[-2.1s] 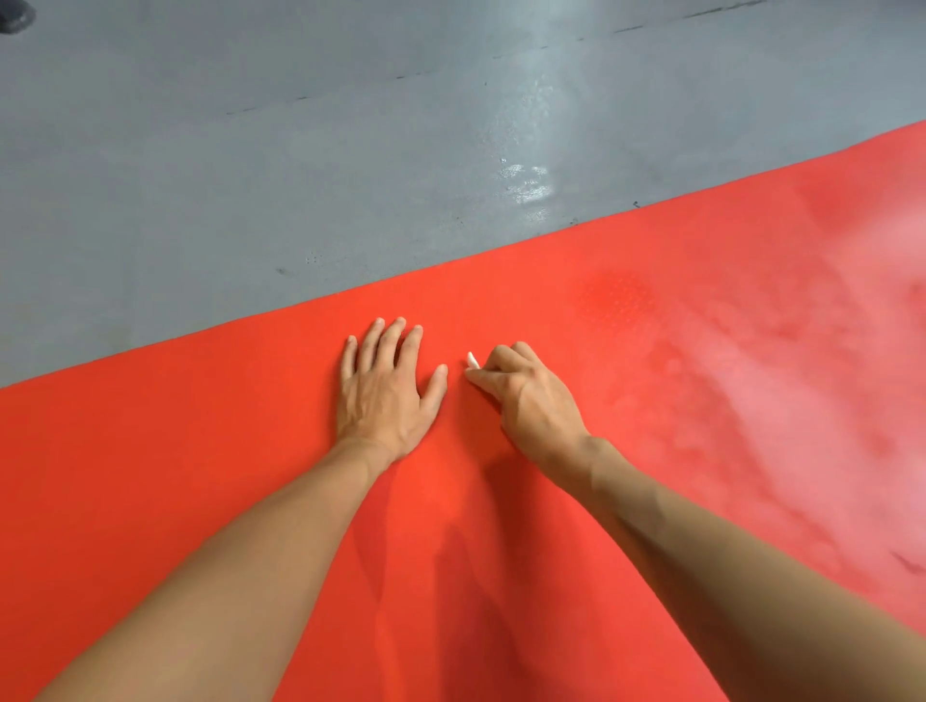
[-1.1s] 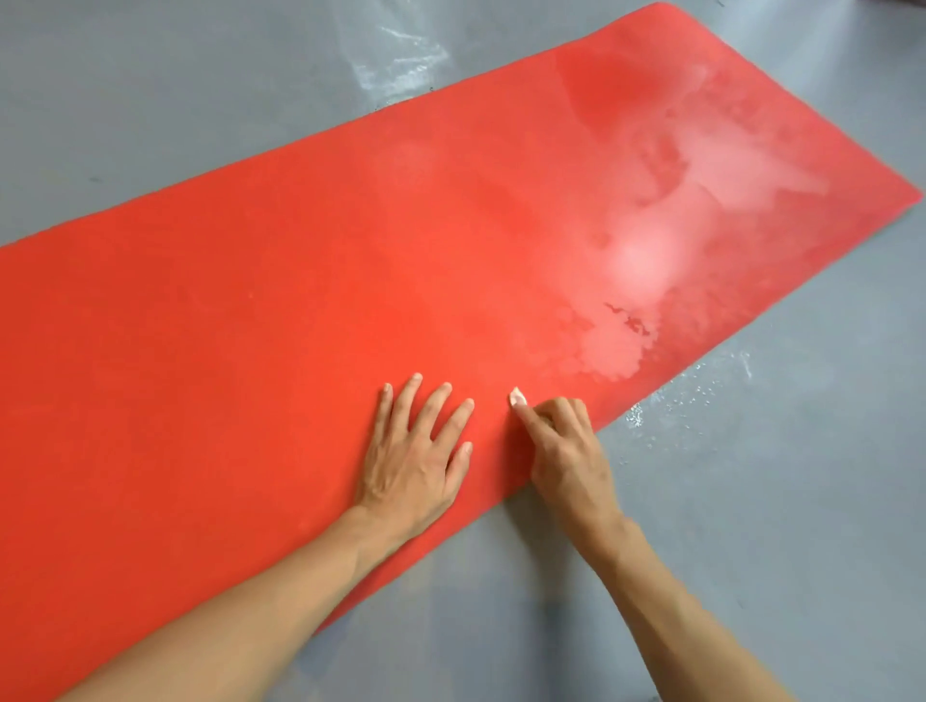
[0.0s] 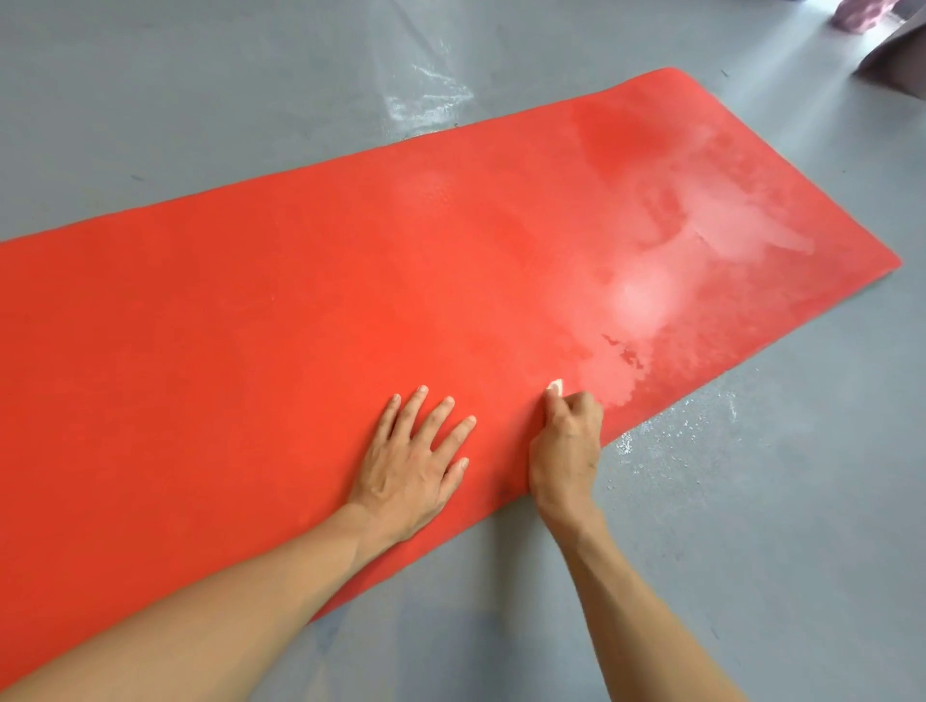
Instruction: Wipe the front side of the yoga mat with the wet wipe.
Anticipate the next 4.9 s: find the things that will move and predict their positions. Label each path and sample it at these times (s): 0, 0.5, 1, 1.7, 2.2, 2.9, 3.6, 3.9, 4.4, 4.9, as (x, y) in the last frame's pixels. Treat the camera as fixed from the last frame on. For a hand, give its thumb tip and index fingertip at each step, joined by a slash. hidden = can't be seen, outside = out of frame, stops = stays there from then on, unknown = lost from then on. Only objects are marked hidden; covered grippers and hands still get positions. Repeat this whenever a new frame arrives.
small crumpled white wet wipe: (554, 388) (509, 382) (522, 383) (516, 389) (490, 393) (520, 356) (451, 374) (444, 361) (437, 351) (484, 300)
left hand: (460, 458)/(463, 418) (458, 459)/(458, 414) (458, 458)/(458, 415) (460, 459)/(459, 418) (453, 448)/(438, 398) (434, 434)/(424, 388) (421, 405)/(411, 363) (421, 406)/(410, 362) (421, 406)/(410, 364) (406, 354)/(394, 315)
right hand: (558, 417)/(559, 387) (520, 407)/(513, 380) (529, 386)/(539, 407) (516, 420)/(511, 417) (494, 423)/(491, 406) (529, 370)/(524, 356) (469, 386)/(461, 368) (457, 377)/(452, 367) (452, 363)/(444, 349) (497, 310)/(493, 307)

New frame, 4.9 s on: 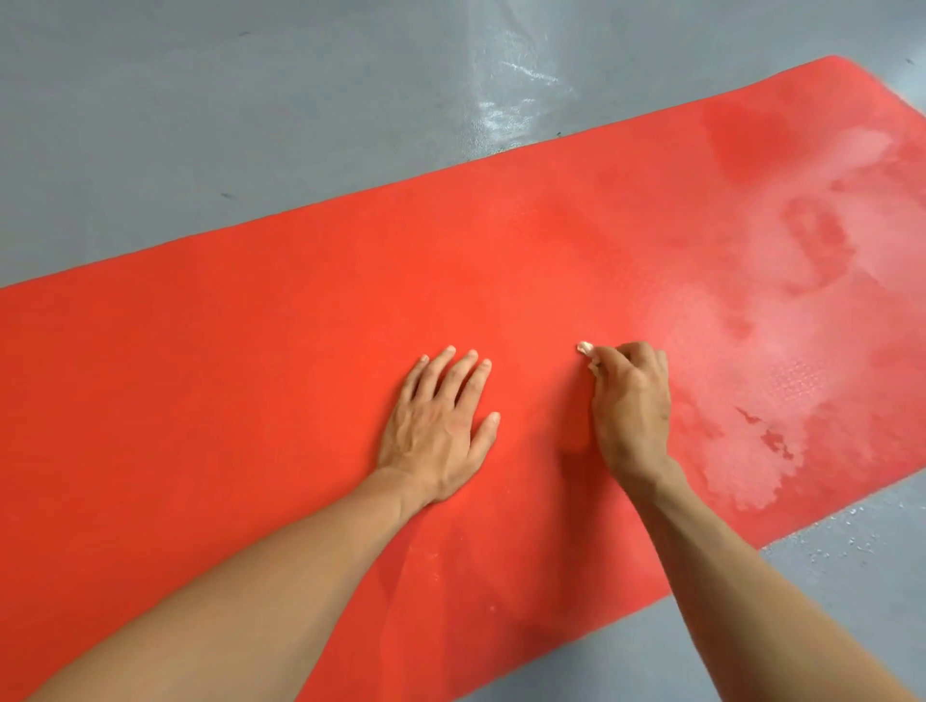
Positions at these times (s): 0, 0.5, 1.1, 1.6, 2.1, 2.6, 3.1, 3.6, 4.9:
small crumpled white wet wipe: (586, 350) (579, 339) (512, 369) (542, 312) (532, 305) (468, 309) (426, 419) (432, 426) (479, 289)
left hand: (490, 412)/(478, 362) (486, 408)/(478, 360) (484, 400)/(477, 360) (465, 367)/(457, 326) (464, 369)/(458, 325) (458, 383)/(443, 335) (388, 467)/(388, 420) (373, 471)/(377, 432) (450, 351)/(432, 304)
right hand: (601, 365)/(595, 360) (589, 352)/(580, 358) (530, 384)/(518, 367) (551, 319)/(550, 317) (544, 313)/(535, 312) (486, 313)/(469, 312) (441, 431)/(429, 418) (441, 436)/(431, 435) (494, 295)/(482, 294)

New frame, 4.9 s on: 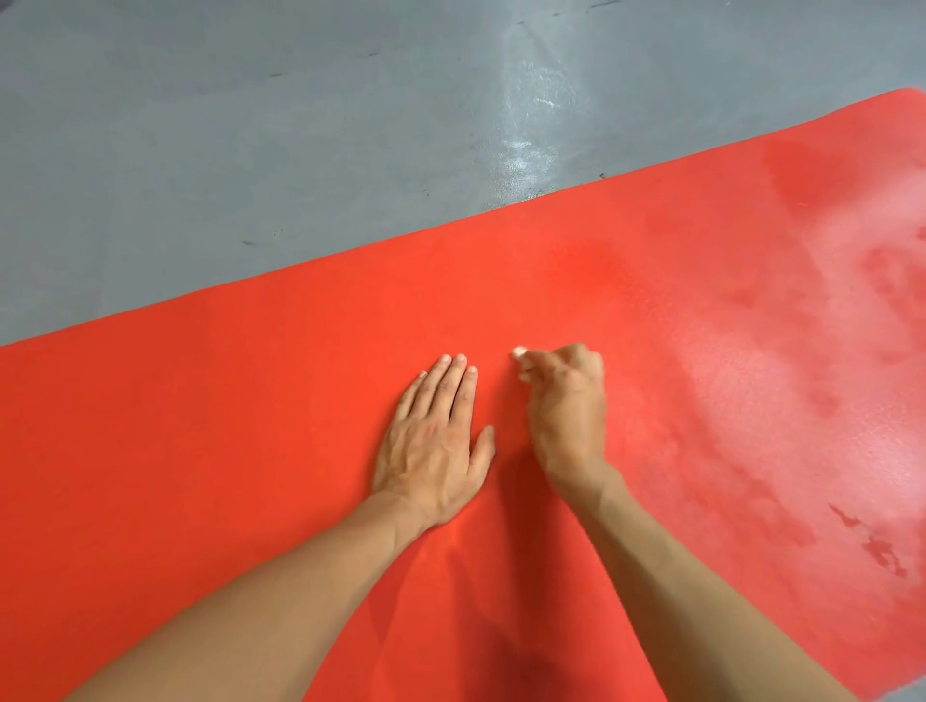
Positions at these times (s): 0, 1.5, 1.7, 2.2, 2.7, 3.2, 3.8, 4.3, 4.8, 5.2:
small crumpled white wet wipe: (519, 355) (552, 304) (460, 334) (439, 339) (469, 296) (518, 273) (431, 286) (497, 232) (419, 246) (410, 232)
left hand: (486, 425)/(466, 368) (469, 376)/(449, 330) (459, 376)/(411, 334) (441, 373)/(415, 339) (421, 368)/(402, 330) (442, 333)/(420, 306) (435, 333)/(416, 295) stops
right hand: (538, 364)/(522, 359) (570, 310)/(563, 309) (474, 343)/(464, 335) (446, 345)/(444, 349) (475, 297)/(474, 303) (533, 281)/(526, 278) (437, 293)/(432, 300) (506, 234)/(504, 236) (430, 251)/(424, 251) (420, 245)/(411, 250)

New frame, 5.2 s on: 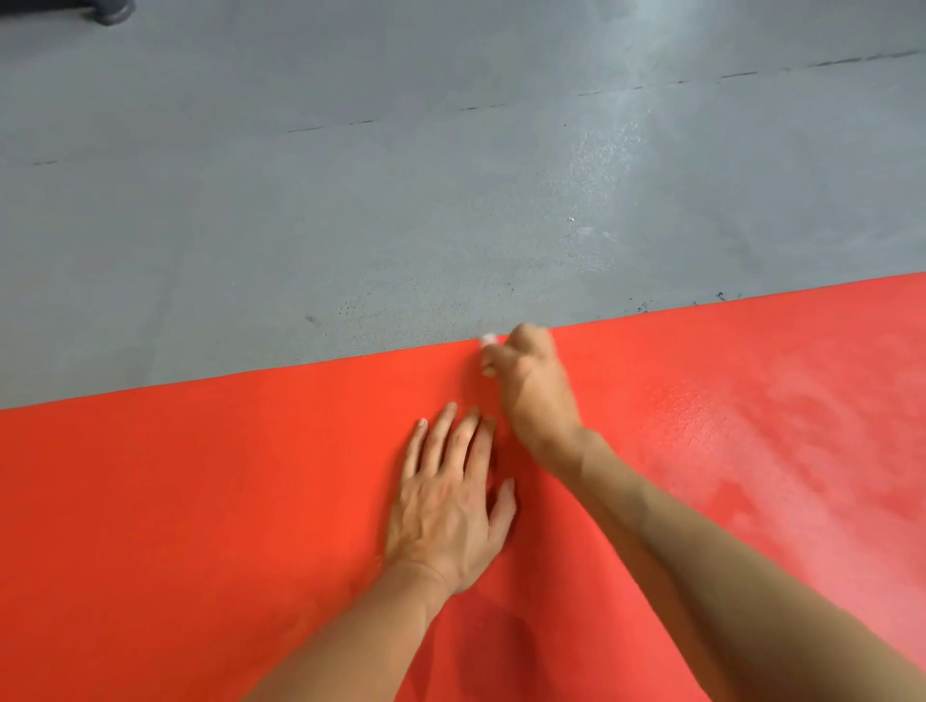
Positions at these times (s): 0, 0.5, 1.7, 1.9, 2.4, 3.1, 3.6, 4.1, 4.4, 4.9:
small crumpled white wet wipe: (489, 342) (532, 389) (650, 614) outside outside outside outside outside outside outside
left hand: (504, 478)/(484, 419) (503, 477)/(482, 419) (532, 528)/(522, 472) outside outside outside outside outside outside/(722, 682) outside/(702, 678)
right hand: (499, 360)/(486, 361) (556, 398)/(535, 387) (659, 650)/(649, 631) outside outside outside outside outside outside outside

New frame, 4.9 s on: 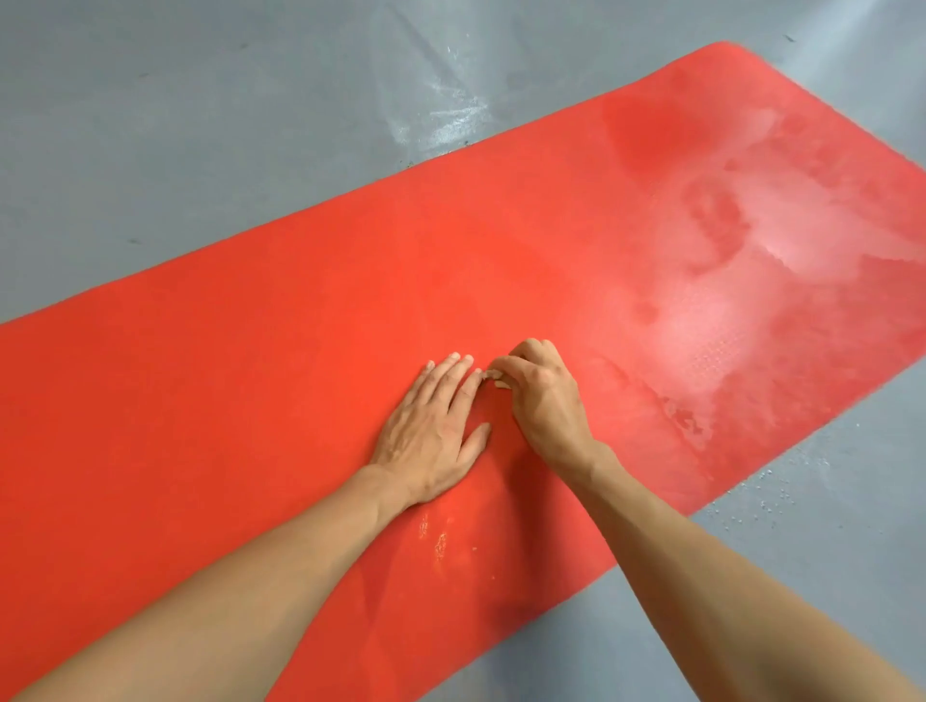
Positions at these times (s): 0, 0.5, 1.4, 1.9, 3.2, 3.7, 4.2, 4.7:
small crumpled white wet wipe: (491, 376) (430, 522) (374, 531) (539, 394) (502, 320) (514, 285) (474, 312) (471, 312)
left hand: (485, 422)/(473, 370) (416, 553)/(384, 483) (417, 600)/(350, 480) (419, 459)/(378, 453) (475, 369)/(462, 353) (462, 348)/(438, 316) stops
right hand: (501, 370)/(491, 372) (444, 523)/(439, 514) (394, 521)/(380, 523) (555, 397)/(554, 407) (524, 329)/(508, 321) (530, 290)/(518, 284) (497, 334)/(476, 324) (494, 328)/(471, 317)

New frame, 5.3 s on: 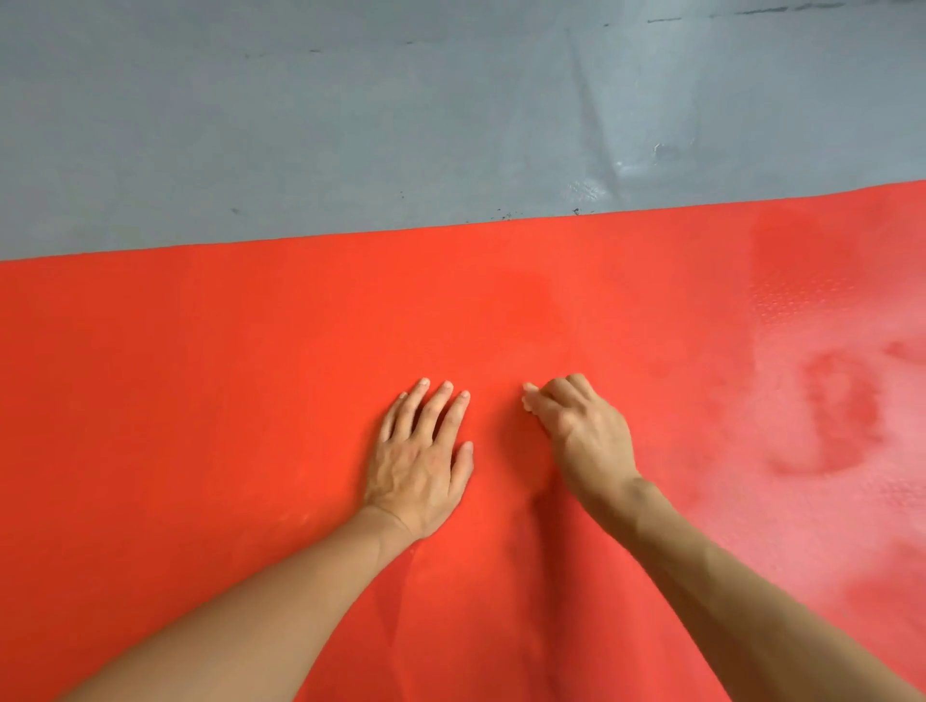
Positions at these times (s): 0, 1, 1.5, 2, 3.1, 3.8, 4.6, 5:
small crumpled white wet wipe: (528, 392) (579, 315) (592, 355) (581, 345) (573, 276) (482, 294) (493, 297) (483, 276)
left hand: (464, 442)/(457, 396) (459, 388)/(455, 348) (458, 387)/(454, 349) (461, 365)/(456, 341) (466, 335)/(464, 300) stops
right hand: (535, 398)/(535, 400) (597, 315)/(584, 318) (604, 364)/(590, 358) (587, 354)/(577, 346) (578, 277)/(574, 282) (494, 294)/(487, 297) (503, 300)/(494, 300) (493, 275)/(485, 274)

